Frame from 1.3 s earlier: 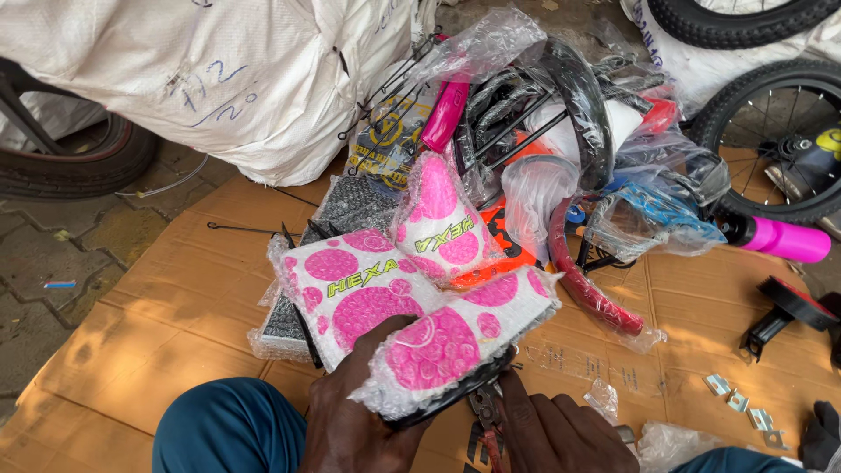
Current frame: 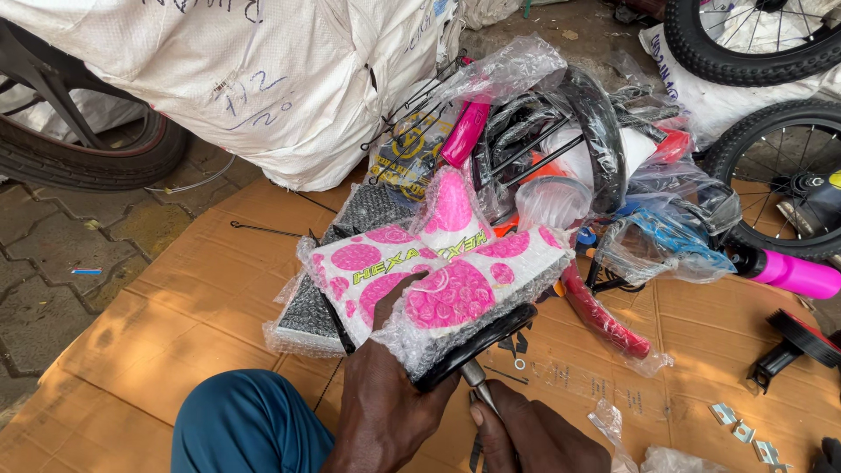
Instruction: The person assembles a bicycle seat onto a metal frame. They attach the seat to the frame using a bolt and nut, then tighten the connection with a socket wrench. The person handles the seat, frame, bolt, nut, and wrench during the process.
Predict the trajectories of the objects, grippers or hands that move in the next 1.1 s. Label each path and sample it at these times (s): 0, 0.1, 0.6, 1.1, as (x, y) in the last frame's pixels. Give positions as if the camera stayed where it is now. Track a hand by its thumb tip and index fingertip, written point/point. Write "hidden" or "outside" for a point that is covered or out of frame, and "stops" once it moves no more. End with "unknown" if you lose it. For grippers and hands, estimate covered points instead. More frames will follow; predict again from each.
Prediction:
pink-dotted white seat with backrest on black metal frame: (440, 300) (444, 298) (453, 312) (438, 302)
metal socket wrench: (482, 390) (488, 386) (486, 408) (527, 377)
left hand: (458, 366)/(425, 281) (462, 369)/(428, 279) (468, 379)/(441, 314) (466, 366)/(424, 292)
right hand: (482, 407)/(492, 378) (485, 408)/(500, 373) (502, 401)/(487, 420) (525, 393)/(528, 384)

